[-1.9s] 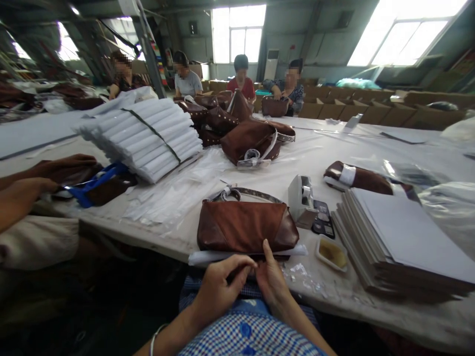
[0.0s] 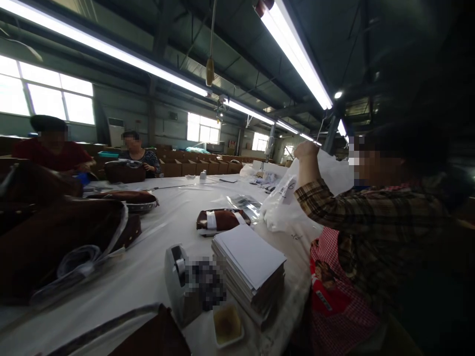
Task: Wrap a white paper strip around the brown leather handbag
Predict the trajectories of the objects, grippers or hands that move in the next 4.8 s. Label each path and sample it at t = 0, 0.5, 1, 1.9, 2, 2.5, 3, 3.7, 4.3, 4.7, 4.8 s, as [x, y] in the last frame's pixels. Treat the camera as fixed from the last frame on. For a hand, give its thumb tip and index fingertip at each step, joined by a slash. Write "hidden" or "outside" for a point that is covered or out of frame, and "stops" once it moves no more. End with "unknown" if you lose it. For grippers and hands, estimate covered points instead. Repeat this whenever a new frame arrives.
brown leather handbag: [152, 338] [152, 338] outside outside outside outside outside outside outside outside outside

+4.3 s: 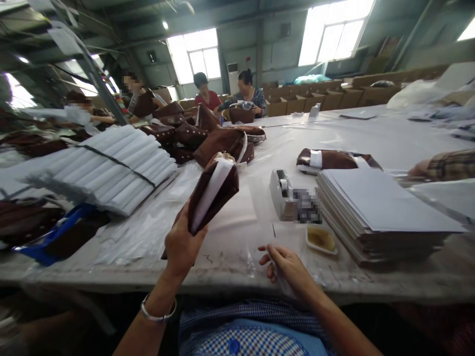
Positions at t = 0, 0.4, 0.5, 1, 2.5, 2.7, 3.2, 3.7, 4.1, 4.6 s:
brown leather handbag: [212, 196] [209, 193] [211, 195] [216, 201] [236, 238] [239, 243] [243, 250] [235, 240] [232, 236] [233, 234]
white paper strip: [284, 272] [253, 252] [249, 253] [254, 247] [253, 279] [253, 279] [249, 228] [246, 195] [254, 193] [251, 196]
left hand: [204, 223]/[188, 199] [200, 223]/[181, 202] [200, 224]/[182, 202] [201, 228]/[188, 203] [234, 252]/[245, 238] [235, 256]/[247, 243] [237, 261]/[249, 248] [228, 253]/[241, 241] stops
right hand: [266, 245]/[259, 252] [241, 227]/[241, 235] [238, 224]/[239, 232] [242, 220]/[243, 225] [279, 259]/[277, 254] [268, 210]/[263, 209] [253, 211]/[259, 211] [251, 199]/[252, 193] [251, 213]/[248, 202] [246, 193]/[251, 196]

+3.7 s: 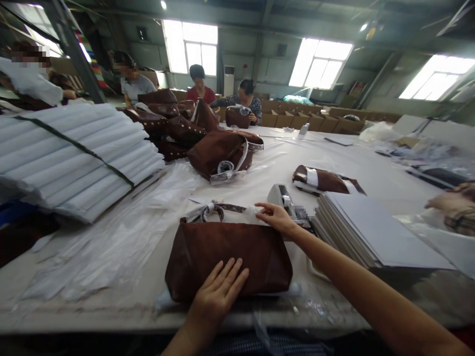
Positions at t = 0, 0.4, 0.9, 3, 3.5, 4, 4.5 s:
brown leather handbag: [229, 259] [230, 256] [233, 255] hidden [237, 247] [237, 247] [238, 241]
white paper strip: [252, 213] [267, 213] [258, 214] [253, 239] [260, 244] [262, 258] [264, 246]
right hand: [256, 216]/[254, 208] [261, 236]/[254, 220] [251, 209]/[253, 211] [256, 282]/[247, 270] [277, 301]/[262, 284] [277, 336]/[270, 317] [273, 301]/[266, 292]

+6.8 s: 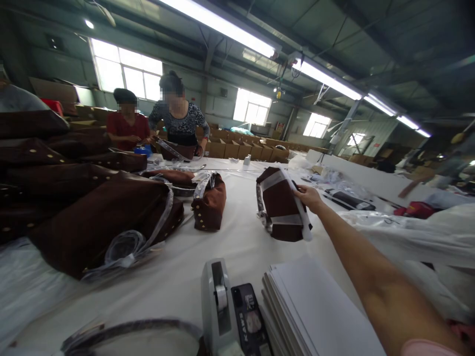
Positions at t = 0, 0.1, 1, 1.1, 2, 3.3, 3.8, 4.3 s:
brown leather handbag: [134, 341] [134, 341] outside outside outside outside outside outside
brown handbag with two white bands: [283, 204] [281, 207] [270, 232] [275, 229] stops
right hand: [291, 192]/[292, 188] [296, 193]/[297, 193] [297, 242]/[291, 235] outside/[286, 329] unknown

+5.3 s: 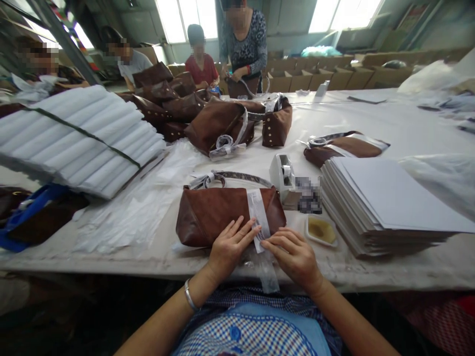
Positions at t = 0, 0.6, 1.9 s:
left hand: [245, 239]/[258, 228] [249, 243]/[263, 233] [255, 241]/[263, 231]
right hand: [273, 245]/[261, 245] [269, 247]/[261, 245] [278, 260]/[271, 245]

